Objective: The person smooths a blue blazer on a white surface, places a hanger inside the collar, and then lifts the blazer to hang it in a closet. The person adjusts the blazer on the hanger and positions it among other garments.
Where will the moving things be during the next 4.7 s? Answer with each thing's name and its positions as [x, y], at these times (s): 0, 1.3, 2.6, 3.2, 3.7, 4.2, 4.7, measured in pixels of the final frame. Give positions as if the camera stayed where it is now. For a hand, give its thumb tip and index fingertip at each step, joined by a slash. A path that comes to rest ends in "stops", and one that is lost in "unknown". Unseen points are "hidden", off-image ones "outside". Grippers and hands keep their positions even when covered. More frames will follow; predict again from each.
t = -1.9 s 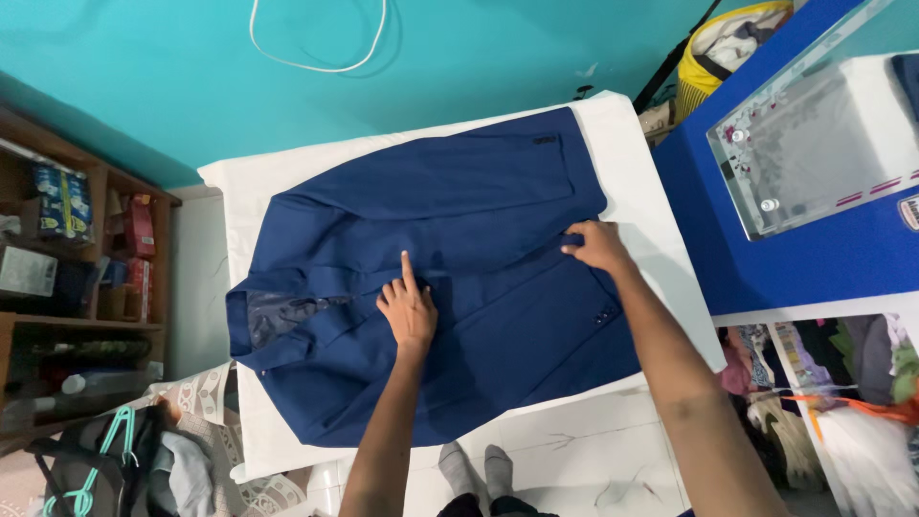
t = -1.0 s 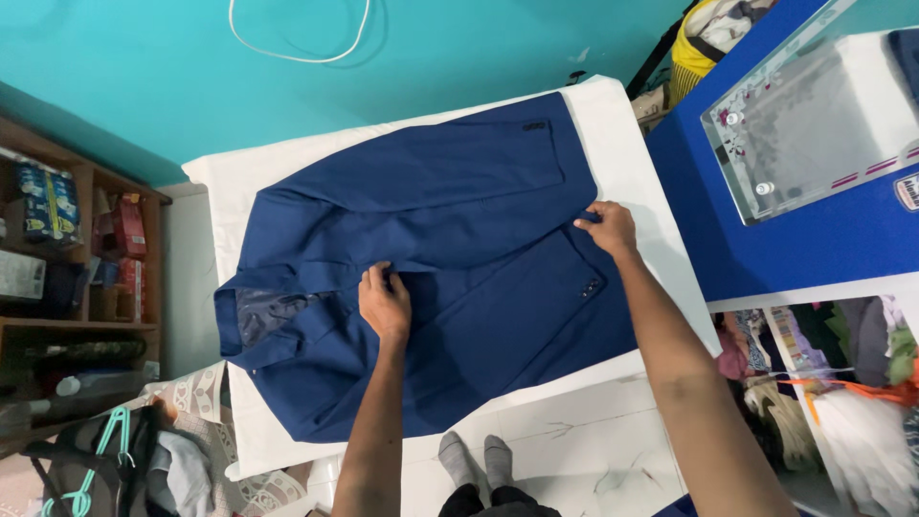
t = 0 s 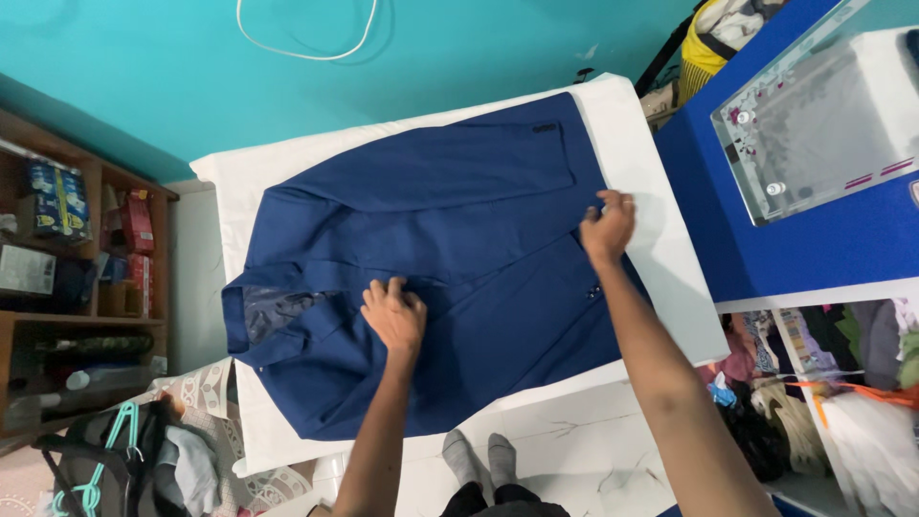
left hand: [407, 293]/[402, 282] [404, 356]/[380, 328] [342, 317]/[312, 294] [288, 329]/[249, 309] [321, 306]/[297, 275] [315, 306]/[285, 276] [318, 308]/[287, 277]
right hand: [593, 209]/[602, 195] [600, 276]/[615, 266] [425, 289]/[433, 256] [425, 295]/[442, 262] stops

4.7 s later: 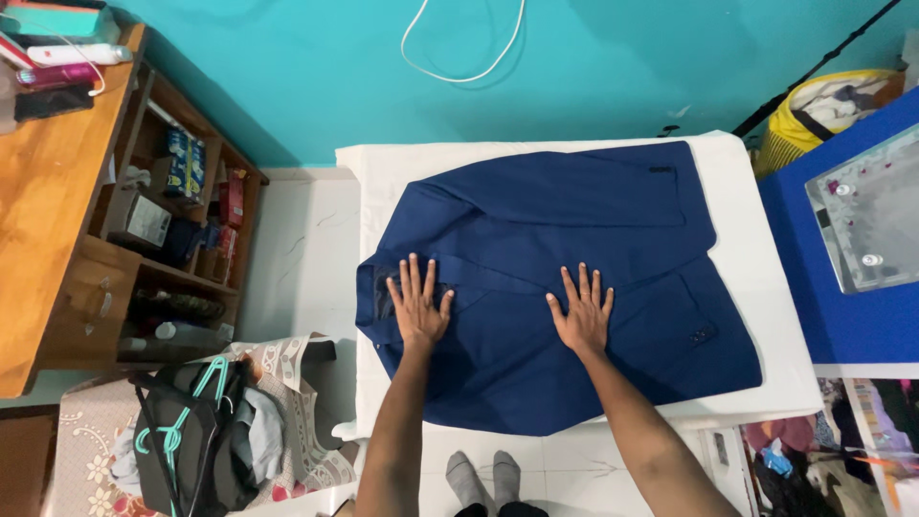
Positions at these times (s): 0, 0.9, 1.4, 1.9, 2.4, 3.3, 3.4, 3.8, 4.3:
left hand: [452, 291]/[430, 259] [454, 332]/[430, 299] [436, 355]/[401, 327] [439, 387]/[406, 362] [367, 465]/[329, 446] outside outside outside/[135, 516] outside/[116, 512]
right hand: [548, 295]/[565, 267] [550, 296]/[566, 269] [514, 338]/[520, 304] [492, 369]/[497, 334] [449, 346]/[459, 318] [224, 512]/[230, 473] [219, 508]/[226, 469] [217, 482]/[225, 446] [180, 508]/[190, 471]

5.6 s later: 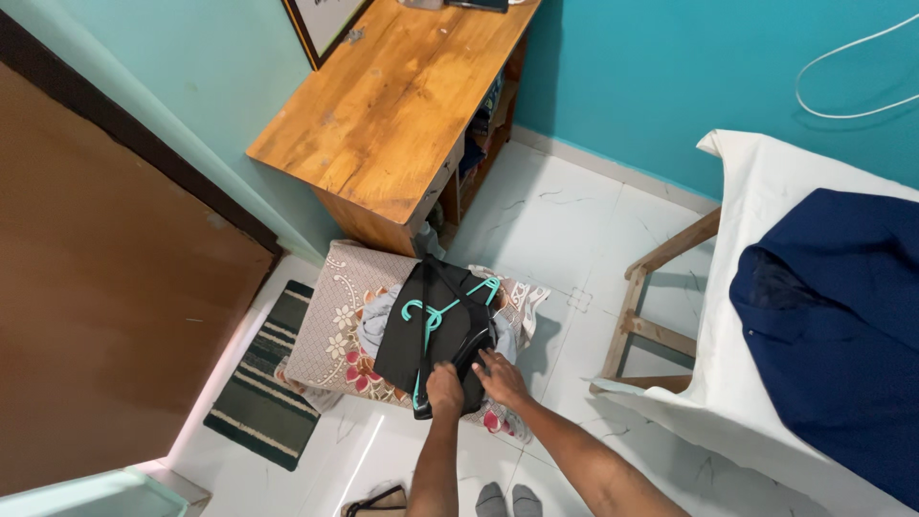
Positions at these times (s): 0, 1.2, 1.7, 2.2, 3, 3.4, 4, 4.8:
black suit hanger: [448, 327] [801, 307] outside outside outside outside [909, 297] outside
left hand: [450, 374]/[448, 365] [774, 429]/[790, 389] outside outside outside outside outside outside
right hand: [472, 362]/[481, 346] [795, 373]/[801, 366] outside outside outside outside outside outside

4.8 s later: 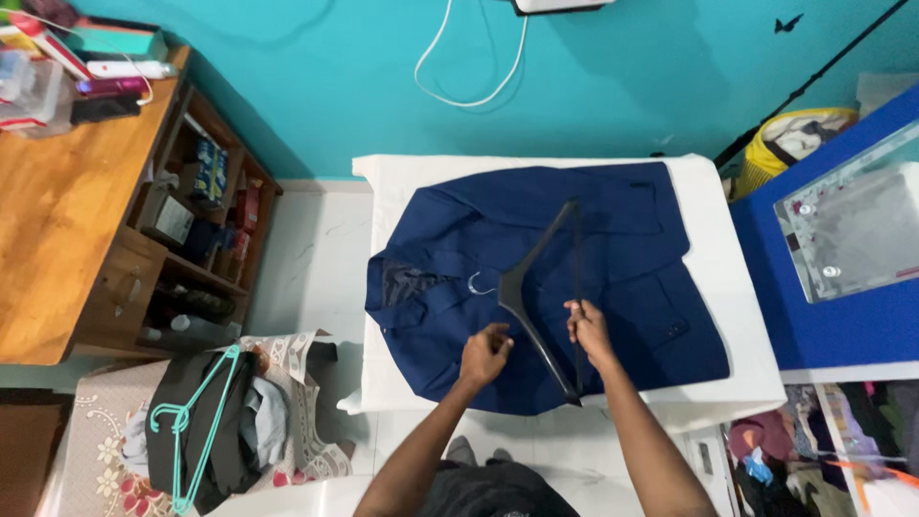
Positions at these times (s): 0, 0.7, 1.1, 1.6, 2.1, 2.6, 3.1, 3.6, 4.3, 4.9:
black suit hanger: [526, 293] [540, 292] [529, 318] [475, 361] [454, 311] [436, 285] [433, 272] [429, 278] [417, 278] [413, 277]
left hand: [509, 343]/[505, 326] [454, 288]/[462, 263] [458, 256]/[455, 247] [456, 223]/[457, 219] [459, 232]/[459, 231] [464, 244]/[465, 239] [440, 265]/[440, 256] [440, 326]/[442, 312] [460, 338]/[460, 313] [465, 364]/[456, 347]
right hand: [572, 300]/[562, 305] [583, 310]/[588, 302] [578, 324]/[578, 311] [525, 343]/[520, 327] [497, 296]/[493, 286] [481, 267]/[479, 261] [475, 285]/[484, 284] [475, 310]/[478, 314] [458, 305]/[460, 311] [454, 307]/[458, 313]

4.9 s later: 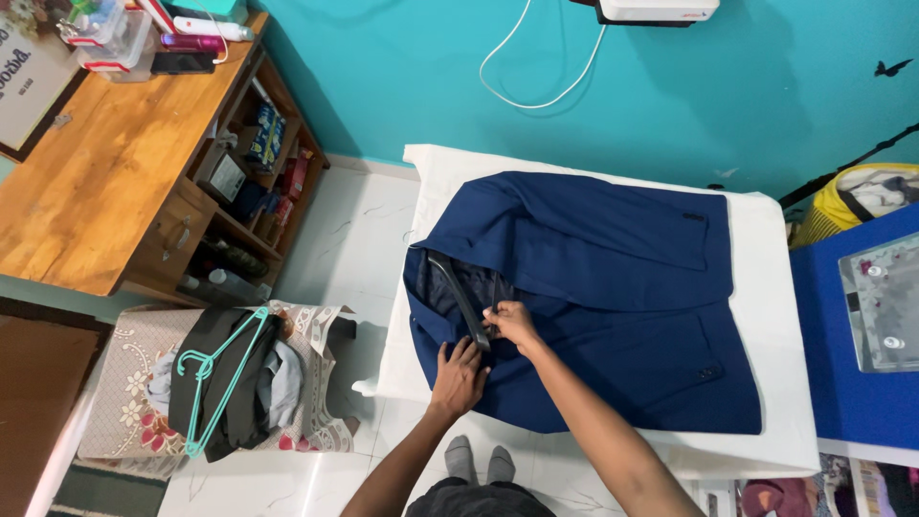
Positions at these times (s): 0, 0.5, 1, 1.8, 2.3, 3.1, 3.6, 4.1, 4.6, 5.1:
black suit hanger: [448, 273] [445, 272] [445, 272] [444, 274] [448, 273] [443, 280] [441, 282] [438, 272] [437, 272] [429, 274]
left hand: [487, 369]/[480, 350] [468, 344]/[464, 326] [459, 336]/[457, 335] [485, 355]/[467, 347] [475, 350]/[473, 345] [458, 345]/[454, 323] [440, 377]/[417, 375] [434, 367]/[413, 346] [477, 313]/[474, 299] [471, 303]/[475, 294]
right hand: [484, 310]/[487, 316] [485, 308]/[484, 311] [487, 304]/[484, 308] [484, 298]/[481, 300] [480, 304]/[488, 311] [479, 322]/[492, 330] [493, 350]/[490, 331] [494, 318]/[505, 297] [490, 288]/[495, 286] [488, 303]/[482, 296]

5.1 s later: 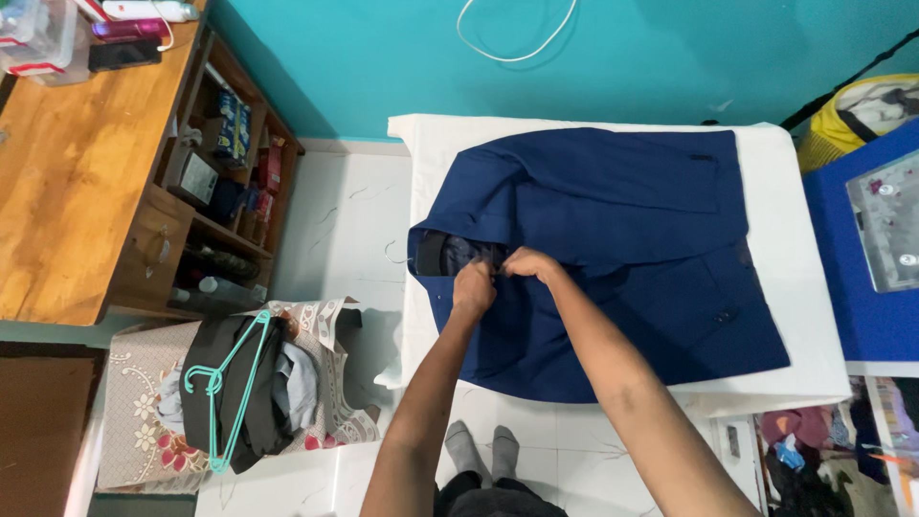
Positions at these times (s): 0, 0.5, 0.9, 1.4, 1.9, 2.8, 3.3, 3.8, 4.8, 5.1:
black suit hanger: [438, 254] [435, 254] [422, 250] stops
left hand: [488, 279]/[491, 269] [460, 307]/[423, 297] [474, 315]/[434, 304] [469, 315]/[434, 308] [491, 331]/[449, 327] [504, 325]/[481, 288] [505, 326]/[479, 286] [549, 310]/[539, 279] [560, 307]/[551, 276] [558, 307]/[548, 275]
right hand: [504, 276]/[496, 270] [488, 265]/[492, 263] [476, 256]/[477, 257] [473, 255]/[477, 256] [471, 253]/[475, 258] [516, 317]/[521, 284] [598, 300]/[598, 299] [734, 280]/[734, 274] [728, 247]/[738, 250] [739, 252]/[746, 256]

